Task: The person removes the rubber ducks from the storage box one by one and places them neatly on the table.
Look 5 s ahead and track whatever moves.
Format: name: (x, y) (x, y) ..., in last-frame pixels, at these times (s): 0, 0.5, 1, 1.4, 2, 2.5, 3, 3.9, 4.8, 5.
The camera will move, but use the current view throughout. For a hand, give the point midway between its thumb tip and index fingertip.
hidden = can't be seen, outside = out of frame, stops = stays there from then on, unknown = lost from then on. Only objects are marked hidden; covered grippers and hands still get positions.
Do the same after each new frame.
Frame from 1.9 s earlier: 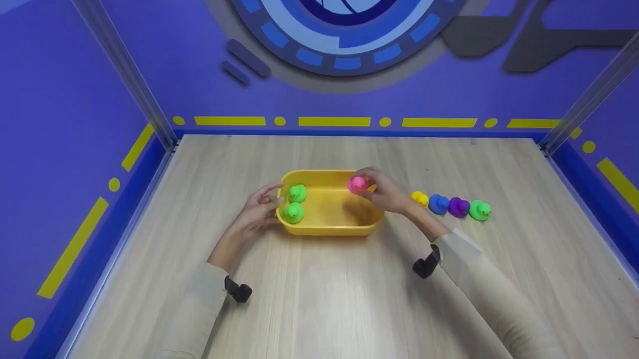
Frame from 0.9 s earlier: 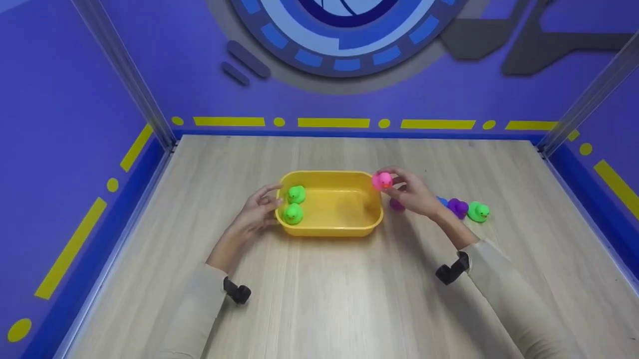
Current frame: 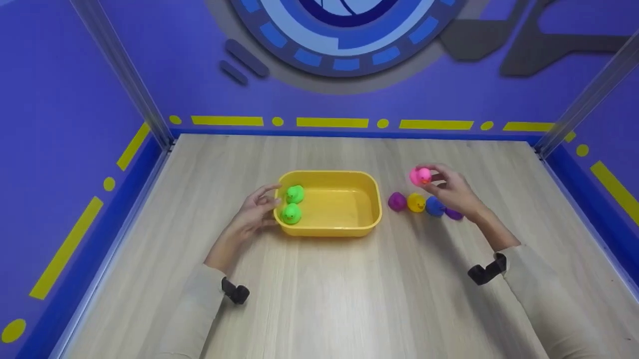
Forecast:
pink rubber duck: (420, 177) (442, 176) (469, 180) (487, 184) (498, 192) (497, 200) (501, 209) (498, 215) stops
right hand: (423, 181) (444, 181) (472, 184) (489, 188) (500, 196) (498, 204) (501, 212) (498, 219) (506, 207) (500, 199)

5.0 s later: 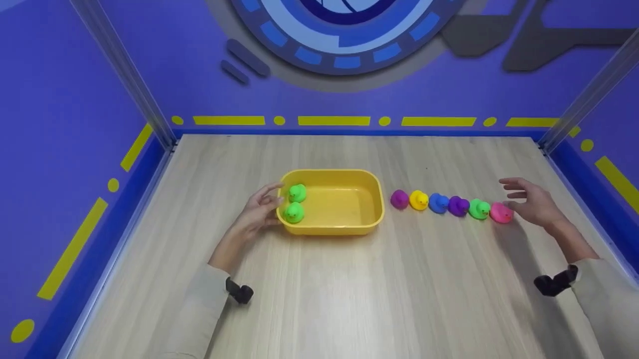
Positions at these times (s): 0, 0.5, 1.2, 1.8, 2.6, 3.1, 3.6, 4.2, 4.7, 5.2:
right hand: (503, 196) (470, 185) (421, 181) (390, 177) (368, 178) (347, 186) (328, 198) (306, 212) (298, 221) (297, 221)

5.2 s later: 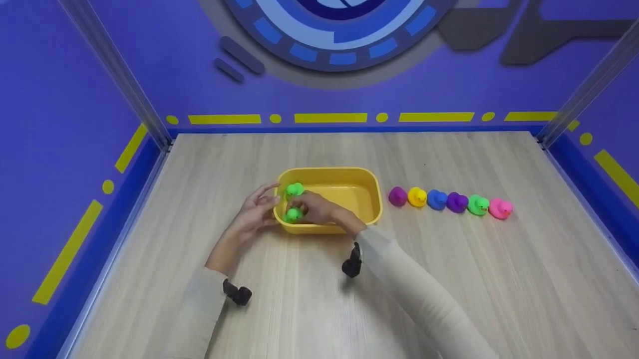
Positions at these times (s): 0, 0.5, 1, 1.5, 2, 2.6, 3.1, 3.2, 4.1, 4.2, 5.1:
green rubber duck: (294, 214) (302, 209) (312, 201) (333, 197) (357, 189) (385, 184) (402, 183) (407, 182) (446, 180) (449, 180) (493, 177)
right hand: (295, 220) (303, 213) (315, 206) (335, 202) (359, 194) (388, 189) (404, 188) (409, 186) (447, 184) (451, 184) (495, 182)

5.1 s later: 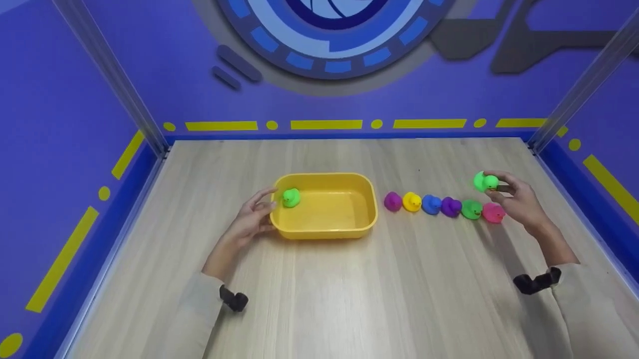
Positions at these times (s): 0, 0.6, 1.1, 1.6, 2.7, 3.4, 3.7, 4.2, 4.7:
green rubber duck: (485, 182) (500, 190) (512, 198) (517, 209) (514, 214) stops
right hand: (487, 187) (500, 194) (514, 202) (517, 213) (515, 217) (531, 216) (531, 208) (507, 196) (469, 185)

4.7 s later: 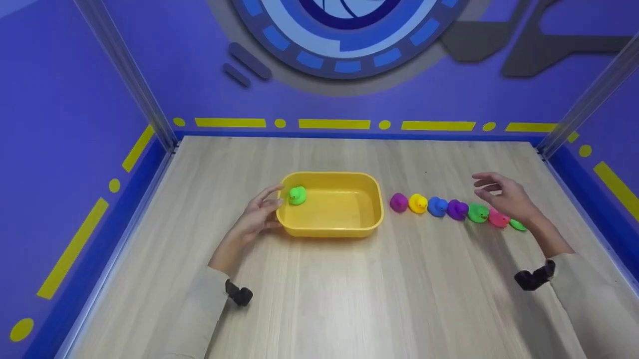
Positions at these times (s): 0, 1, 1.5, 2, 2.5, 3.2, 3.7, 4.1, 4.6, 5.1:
green rubber duck: (298, 195) (298, 195) (298, 195) (298, 195) (298, 195) (298, 195) (296, 198) (296, 201) (298, 203) (306, 210)
right hand: (476, 188) (414, 180) (382, 178) (351, 189) (334, 193) (312, 198) (301, 202) (297, 207) (299, 210) (307, 215)

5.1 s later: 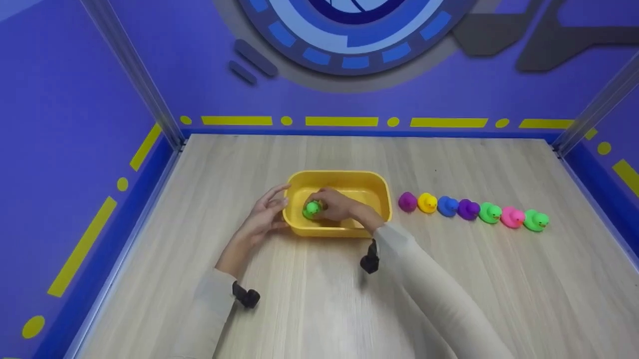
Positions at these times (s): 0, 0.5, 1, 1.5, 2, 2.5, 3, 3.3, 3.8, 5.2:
green rubber duck: (313, 209) (321, 202) (333, 196) (344, 190) (361, 191) (375, 187) (387, 184) (394, 184) (411, 186) (484, 193)
right hand: (313, 215) (323, 208) (335, 203) (344, 197) (360, 198) (375, 194) (389, 189) (395, 190) (412, 189) (485, 197)

